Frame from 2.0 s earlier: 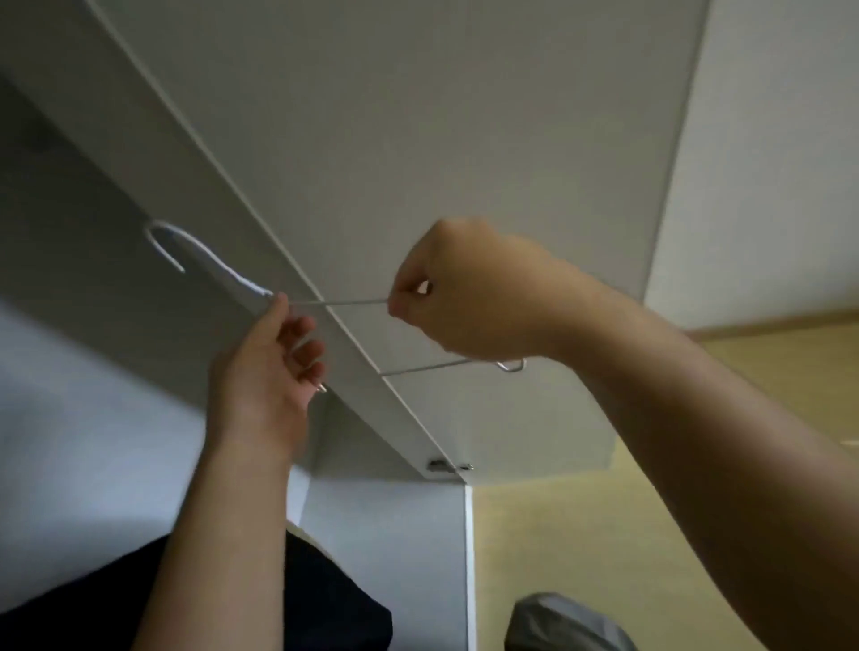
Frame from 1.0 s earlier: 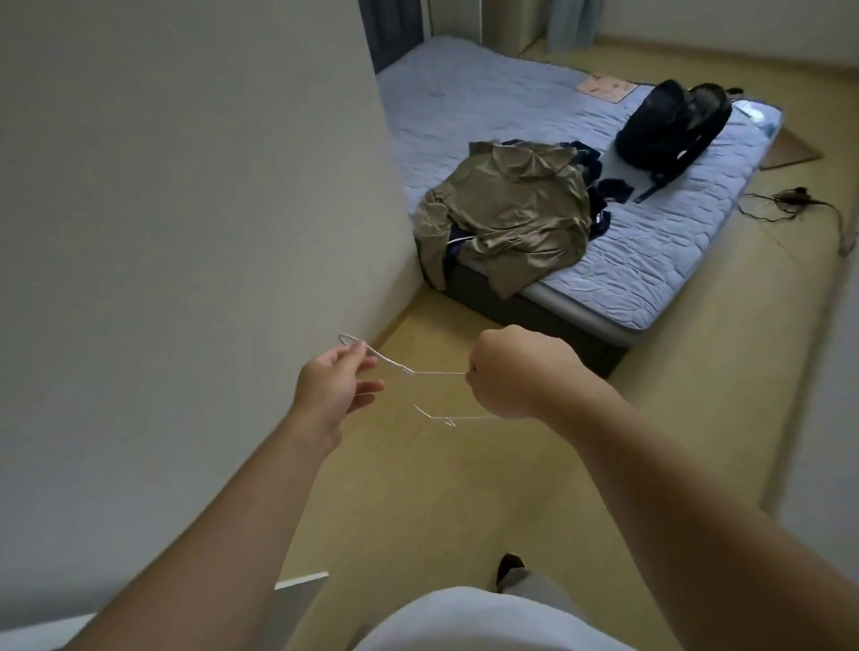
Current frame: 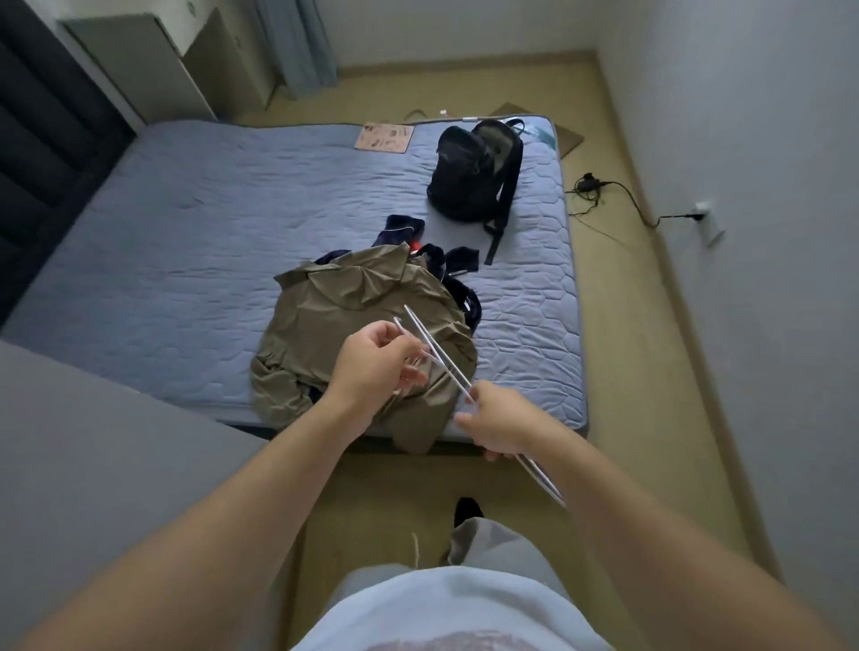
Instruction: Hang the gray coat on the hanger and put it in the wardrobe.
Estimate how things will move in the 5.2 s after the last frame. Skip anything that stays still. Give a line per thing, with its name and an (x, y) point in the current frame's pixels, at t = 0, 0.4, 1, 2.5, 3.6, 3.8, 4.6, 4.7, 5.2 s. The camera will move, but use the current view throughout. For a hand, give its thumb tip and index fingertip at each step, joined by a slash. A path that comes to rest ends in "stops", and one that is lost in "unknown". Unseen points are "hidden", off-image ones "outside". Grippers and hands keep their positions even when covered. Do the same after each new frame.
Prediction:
white wire hanger: (459, 383) (406, 297) (372, 292) (428, 327) outside outside outside outside hidden
khaki-gray zip jacket: (356, 322) (356, 322) (356, 322) (510, 263) (610, 578) outside outside outside outside
left hand: (416, 345)/(416, 348) (391, 246)/(391, 251) (340, 279)/(349, 275) (455, 221)/(462, 198) (630, 495)/(657, 506) (702, 508)/(726, 546) outside outside outside
right hand: (455, 413)/(467, 405) (401, 289)/(395, 304) (369, 292)/(364, 305) (426, 282)/(451, 312) outside outside outside outside unknown

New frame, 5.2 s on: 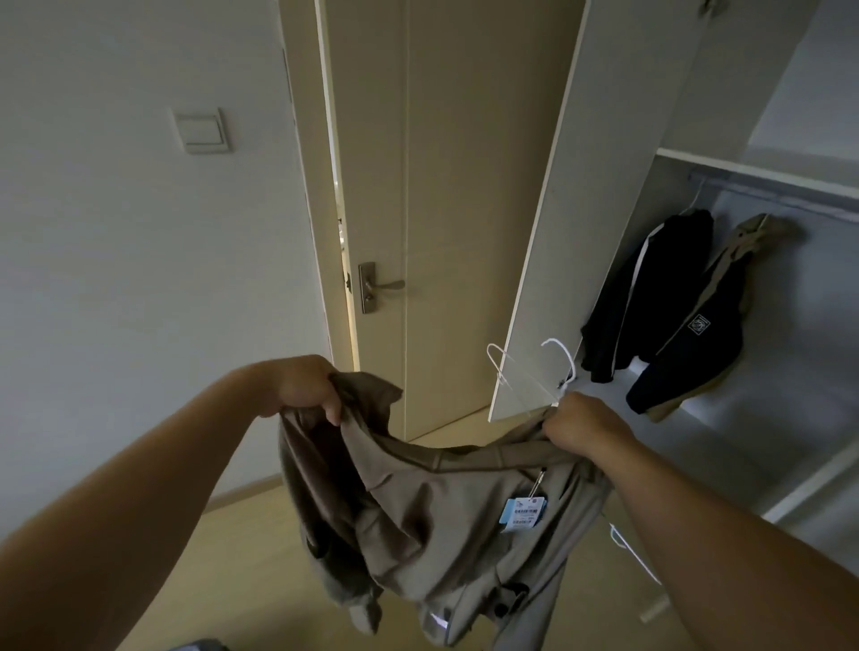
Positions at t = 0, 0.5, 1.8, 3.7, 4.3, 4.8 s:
white wire hanger: (553, 409) (506, 409) (494, 473) (613, 296) (611, 294) (604, 274)
khaki-gray zip jacket: (436, 510) (402, 515) (430, 529) (574, 306) (577, 295) (577, 278)
left hand: (337, 420)/(344, 408) (355, 397)/(365, 382) (405, 414)/(428, 390) (634, 272)/(632, 267) (641, 271)/(610, 273) (630, 245)/(641, 240)
right hand: (558, 417)/(562, 423) (512, 400)/(536, 406) (511, 417)/(510, 464) (630, 283)/(625, 286) (625, 295)/(618, 299) unknown

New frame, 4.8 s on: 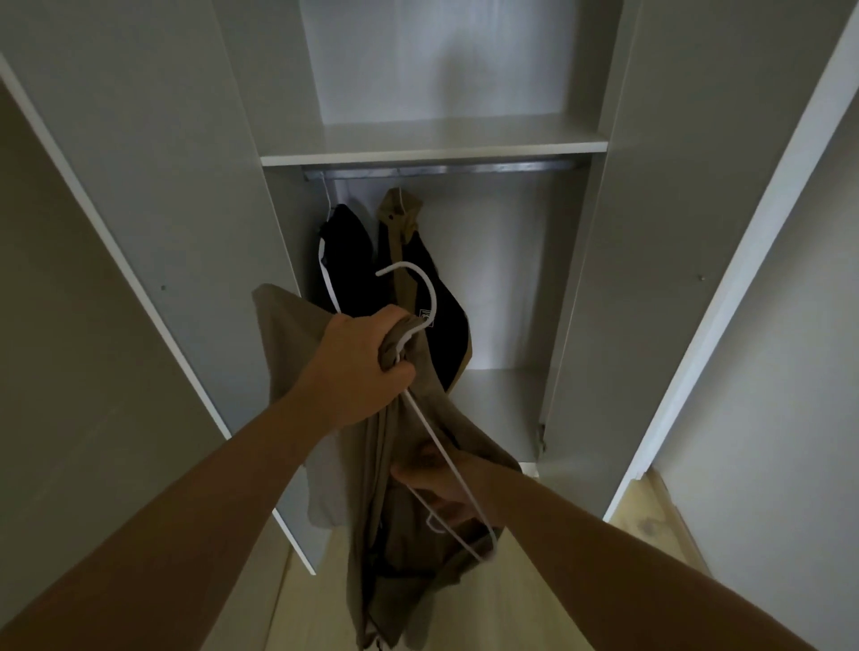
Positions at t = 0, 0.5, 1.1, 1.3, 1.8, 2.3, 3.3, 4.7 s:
white wire hanger: (409, 423) (367, 434) (336, 448) (336, 455) (368, 475) (360, 436) (334, 420) (359, 374)
khaki-gray zip jacket: (376, 463) (341, 467) (350, 503) (358, 502) (357, 507) (349, 498) (351, 493) (379, 503)
left hand: (411, 354)/(410, 330) (368, 360)/(370, 339) (320, 369)/(327, 329) (320, 374)/(326, 337) (383, 417)/(380, 390) (330, 367)/(337, 382) (293, 358)/(300, 375) (359, 335)/(339, 374)

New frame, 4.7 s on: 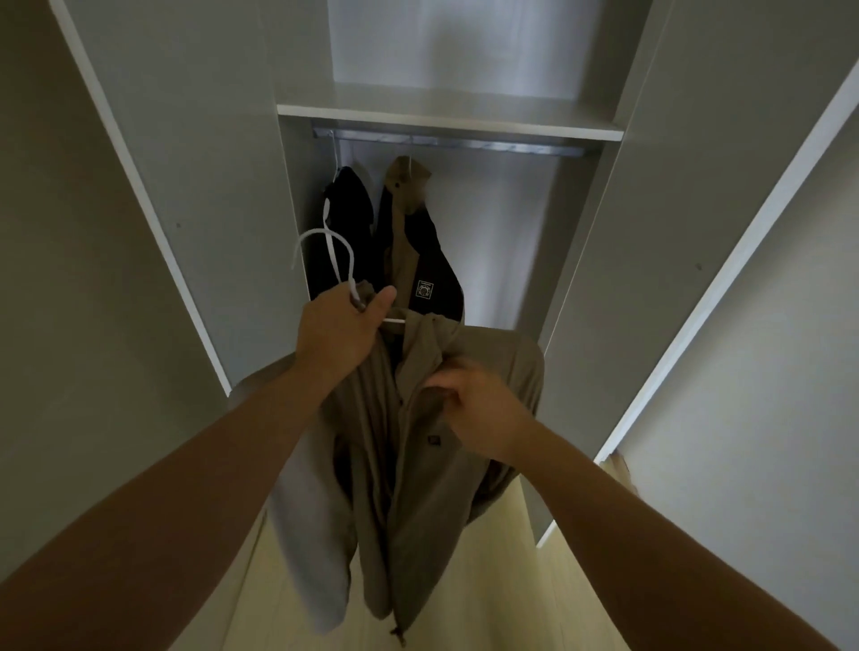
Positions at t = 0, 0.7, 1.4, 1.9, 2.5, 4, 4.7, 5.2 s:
white wire hanger: (383, 325) (516, 276) (539, 229) (536, 216) (539, 206) (513, 181) (507, 197) (507, 197)
khaki-gray zip jacket: (396, 443) (504, 369) (517, 288) (503, 261) (506, 272) (492, 265) (493, 258) (487, 258)
left hand: (387, 287)/(362, 323) (544, 265)/(520, 281) (518, 237)/(514, 233) (515, 216)/(510, 212) (525, 213)/(526, 207) (503, 217)/(493, 191) (470, 249)/(462, 238) (477, 220)/(472, 210)
right hand: (445, 399)/(418, 388) (550, 307)/(551, 311) (552, 248)/(554, 244) (542, 237)/(544, 236) (548, 223)/(550, 222) (526, 199)/(533, 190) (488, 277)/(493, 271) (490, 275)/(503, 274)

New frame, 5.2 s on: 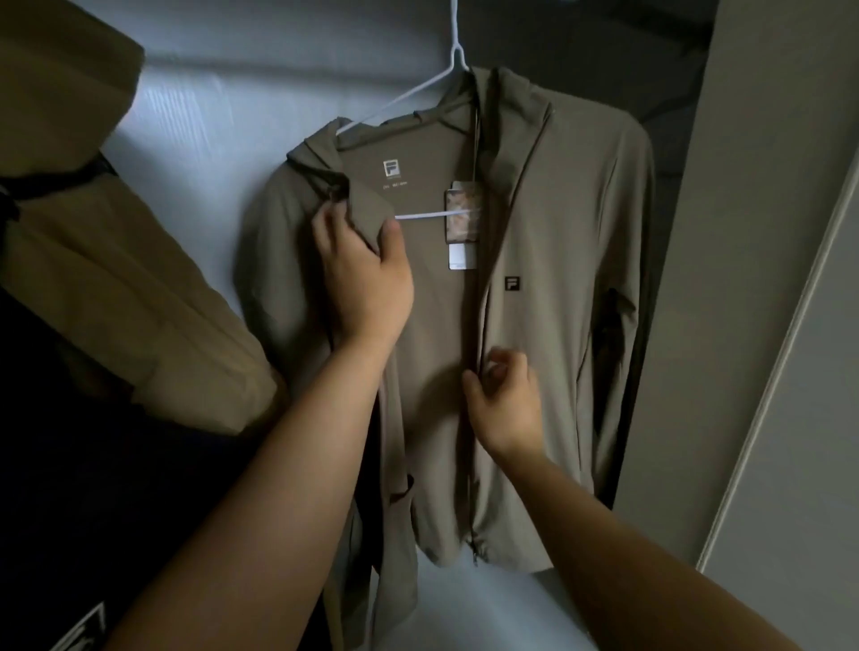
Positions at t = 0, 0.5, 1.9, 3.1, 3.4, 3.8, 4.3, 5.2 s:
khaki-gray zip jacket: (450, 329) (469, 343) (468, 305) (497, 415) (494, 423) (494, 424) (492, 418) (487, 413)
left hand: (387, 225)/(350, 208) (413, 77)/(389, 55) (436, 405)/(414, 381) (473, 587)/(477, 592) (489, 591)/(483, 584) (503, 595)/(490, 594) (497, 591)/(482, 590) (496, 595)/(472, 596)
right hand: (466, 373)/(490, 354) (499, 154)/(509, 140) (487, 445)/(474, 448) (516, 581)/(503, 584) (509, 610)/(493, 619) (497, 619)/(490, 633) (490, 629)/(488, 624) (492, 599)/(484, 611)

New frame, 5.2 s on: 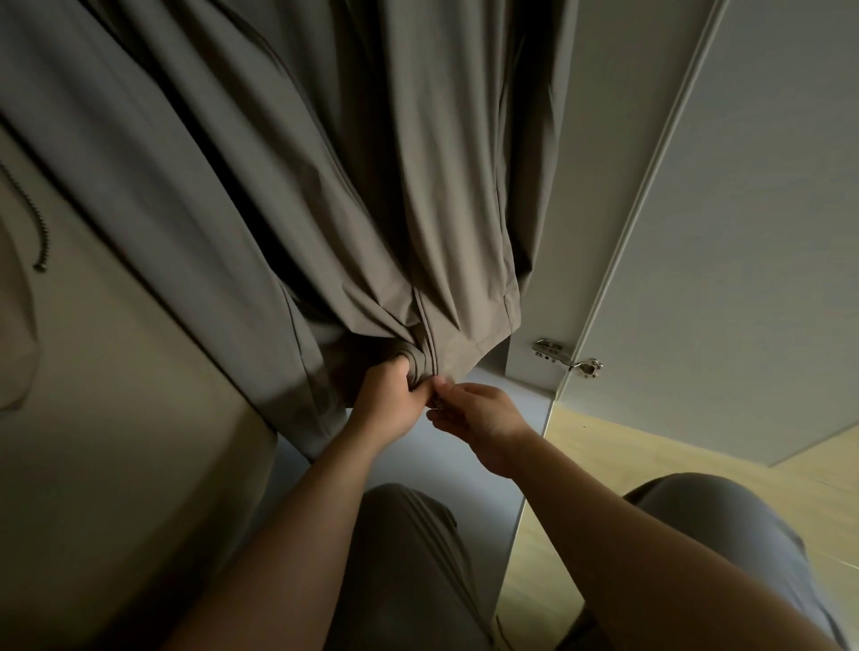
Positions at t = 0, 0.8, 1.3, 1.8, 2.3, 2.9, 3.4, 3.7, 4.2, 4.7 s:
khaki-gray zip jacket: (369, 181) (361, 167) (359, 162) (359, 161) (361, 172) (358, 193) (360, 196) (365, 196) (359, 197) (357, 204)
left hand: (438, 374)/(416, 386) (403, 352)/(398, 367) (410, 353)/(405, 364) (414, 351)/(410, 359) (418, 360)/(410, 375) (406, 369)/(401, 381) (400, 360)/(403, 364) (398, 368)/(402, 368) (382, 380)/(391, 376) (385, 392)/(388, 393)
right hand: (436, 378)/(431, 393) (441, 380)/(439, 378) (438, 380)/(435, 376) (425, 379)/(423, 376) (424, 381)/(424, 379) (417, 378)/(418, 378) (413, 385)/(423, 364) (407, 387)/(421, 369) (400, 385)/(412, 374) (394, 401)/(399, 389)

